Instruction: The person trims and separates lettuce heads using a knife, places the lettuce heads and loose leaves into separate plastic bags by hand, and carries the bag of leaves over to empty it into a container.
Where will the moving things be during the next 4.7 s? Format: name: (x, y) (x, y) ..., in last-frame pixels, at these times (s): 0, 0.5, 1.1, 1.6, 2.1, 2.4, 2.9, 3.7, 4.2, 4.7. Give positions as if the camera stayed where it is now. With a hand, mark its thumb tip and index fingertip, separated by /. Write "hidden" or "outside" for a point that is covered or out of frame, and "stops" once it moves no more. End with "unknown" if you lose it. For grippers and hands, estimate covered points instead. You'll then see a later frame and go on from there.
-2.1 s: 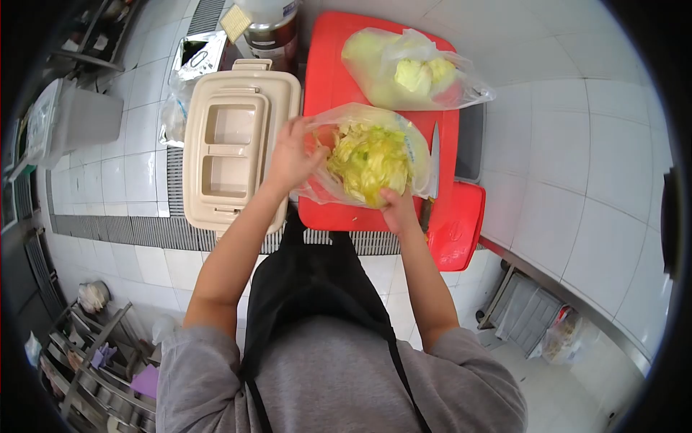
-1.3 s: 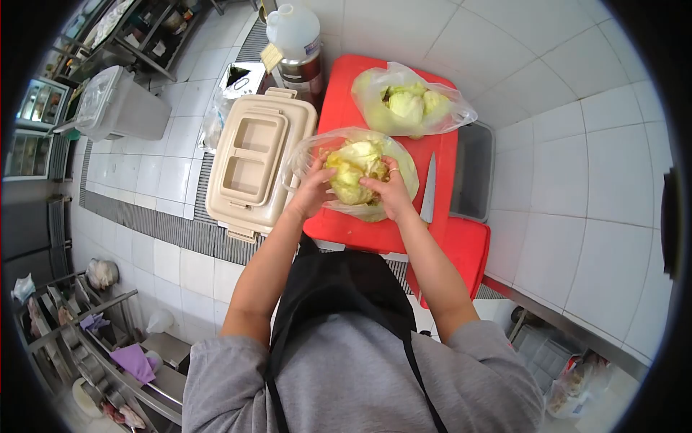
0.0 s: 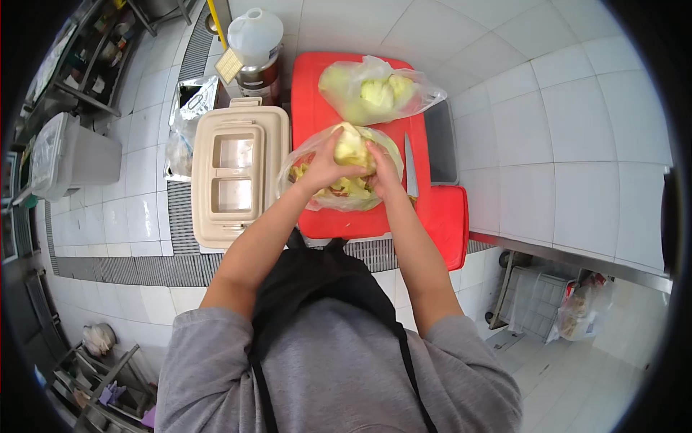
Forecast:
pale green lettuce head: (353, 152) (355, 150) (368, 158) (373, 165) (375, 157) (376, 168) (376, 168) (368, 163) (339, 167) (333, 164)
left hand: (358, 166)/(344, 127) (343, 163)/(343, 133) (362, 168)/(362, 131) (357, 158)/(373, 135) (356, 152)/(363, 132) (360, 151)/(368, 137) (360, 139)/(355, 133) (324, 171)/(318, 162) (333, 163)/(327, 153) (329, 173)/(316, 145)
right hand: (373, 141)/(366, 145) (363, 151)/(375, 145) (394, 154)/(365, 151) (401, 157)/(365, 158) (371, 168)/(390, 149) (389, 170)/(389, 159) (401, 174)/(385, 163) (389, 167)/(384, 158) (343, 192)/(362, 166) (356, 163)/(362, 158)

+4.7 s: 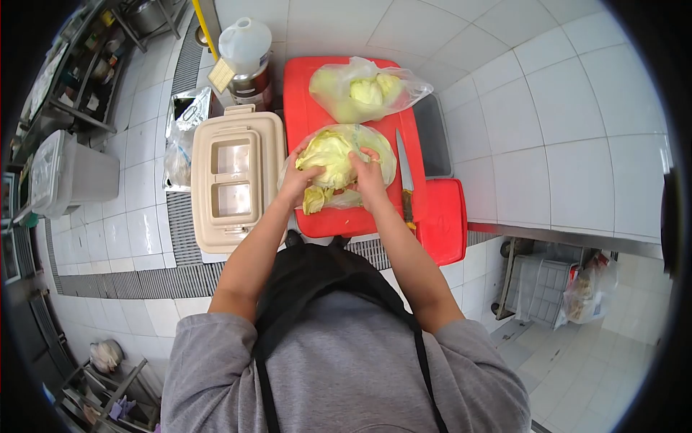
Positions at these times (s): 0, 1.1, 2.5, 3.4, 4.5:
pale green lettuce head: (328, 160) (333, 161) (307, 175) (361, 174) (373, 173)
left hand: (324, 168)/(310, 143) (321, 147)/(328, 144) (309, 175)/(291, 158) (365, 146)/(362, 148) (348, 151)/(352, 146)
right hand: (349, 156)/(355, 152) (369, 149)/(368, 149) (353, 166)/(367, 155) (375, 179)/(368, 160) (394, 175)/(374, 162)

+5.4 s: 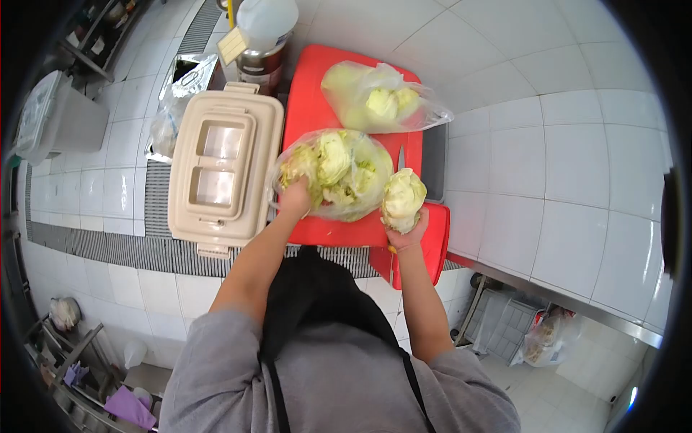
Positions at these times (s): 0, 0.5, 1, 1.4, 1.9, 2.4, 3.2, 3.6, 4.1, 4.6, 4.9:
pale green lettuce head: (403, 198) (404, 104) (369, 95) (381, 107) stops
pale green lettuce head: hidden hidden hidden hidden hidden (335, 173) (349, 165) (341, 175) (324, 187) (308, 191) (313, 183)
left hand: (306, 189)/(306, 178) (374, 101)/(368, 96) (355, 80)/(352, 68) (301, 130)/(292, 123) (338, 171)/(349, 153) (301, 188)/(299, 174) (317, 185)/(308, 166) (347, 181)/(317, 164) (325, 181)/(312, 172) (307, 195)/(298, 180) (334, 193)/(302, 180)
right hand: (422, 202)/(403, 185) (420, 98)/(410, 101) (390, 85)/(390, 92) (392, 121)/(396, 115) (356, 186)/(356, 183) (344, 184)/(339, 168) (358, 175)/(351, 152) (354, 170)/(345, 147) (345, 176)/(343, 163) (331, 186)/(336, 162) (333, 185)/(331, 164)

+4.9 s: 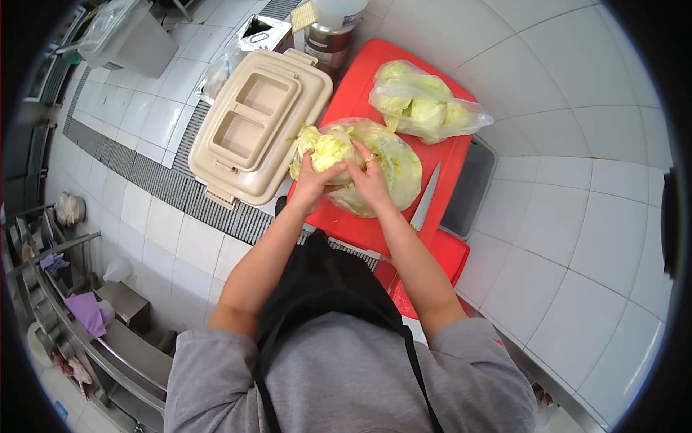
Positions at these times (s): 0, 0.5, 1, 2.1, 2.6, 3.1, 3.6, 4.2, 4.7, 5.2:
long kitchen knife: (422, 208) (422, 208) (422, 208) (422, 208) (427, 208) (449, 201) (331, 161) (372, 161) (436, 217) (430, 193)
pale green lettuce head: (328, 154) (326, 156) (323, 156) (402, 155) (338, 155) (340, 179) (337, 175) (342, 187) (339, 182) (345, 190)
left hand: (343, 168)/(320, 149) (318, 167)/(311, 152) (300, 152)/(322, 156) (374, 138)/(363, 127) (315, 144)/(334, 143) (317, 166)/(336, 161) (339, 174)/(337, 158) (331, 186)/(339, 168) (319, 175)/(337, 158) (328, 159)/(353, 161)
right hand: (346, 161)/(353, 142) (362, 157)/(365, 143) (345, 165)/(354, 127) (426, 159)/(403, 146) (412, 221)/(422, 224) (423, 235)/(430, 234) (377, 213)/(391, 198) (391, 211)/(401, 206) (411, 237)/(415, 244) (403, 226)/(409, 229)

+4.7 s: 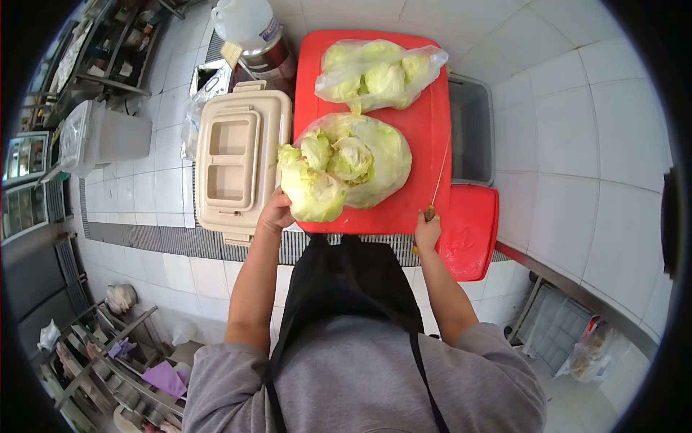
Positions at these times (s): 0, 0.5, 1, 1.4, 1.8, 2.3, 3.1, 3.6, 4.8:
long kitchen knife: (439, 179) (417, 160) (352, 120) (299, 173) (324, 184) (337, 168) (416, 175) stops
pale green lettuce head: (314, 193) (325, 197) (333, 198) (319, 193) (322, 200) (325, 192) (392, 85) (417, 69) hidden
left hand: (289, 197)/(305, 170) (295, 176)/(322, 165) (317, 193)/(327, 181) (329, 195)/(309, 176) (330, 199)/(321, 186) (331, 198)/(320, 178) (396, 90)/(384, 68) (424, 71)/(414, 66) (325, 52)/(316, 54)
right hand: (421, 210)/(430, 214) (400, 205)/(410, 205) (352, 182)/(359, 168) (351, 209)/(359, 192) (371, 216)/(376, 204) (373, 211)/(379, 204) (442, 116)/(457, 117) (457, 74)/(452, 71) (449, 100)/(452, 103)

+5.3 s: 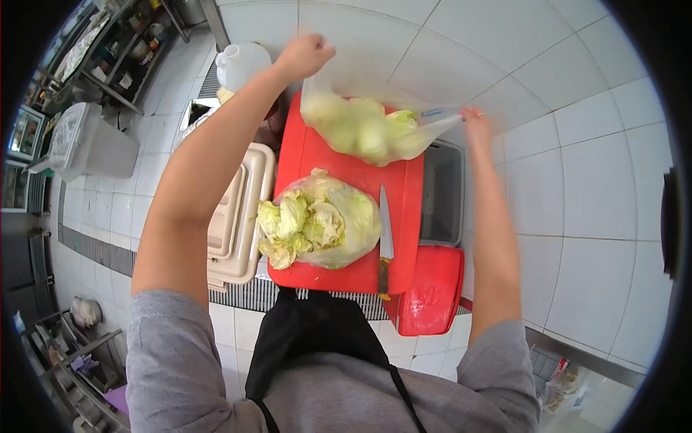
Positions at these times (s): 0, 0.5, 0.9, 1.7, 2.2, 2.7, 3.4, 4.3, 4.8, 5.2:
clear plastic bag of trimmed lettuce heads: (368, 121) (355, 139) (359, 141) (355, 147) stops
leafy green lettuce head: hidden hidden hidden hidden hidden hidden hidden (324, 216) (311, 218) (283, 214)
left hand: (331, 52)/(320, 54) (304, 136)/(300, 126) (268, 232)/(249, 217) (292, 225)/(269, 211) (336, 230)/(331, 202) (302, 217)/(303, 202) (297, 227)/(297, 203) (310, 258)/(316, 237) (287, 226)/(288, 216) (270, 218)/(276, 210)
right hand: (461, 109)/(461, 115) (339, 173)/(339, 166) (309, 165)/(312, 163) (350, 237)/(365, 218) (364, 214)/(356, 206) (367, 226)/(375, 214) (317, 218)/(320, 207) (328, 229)/(335, 200) (318, 227)/(319, 200) (304, 226)/(311, 211)

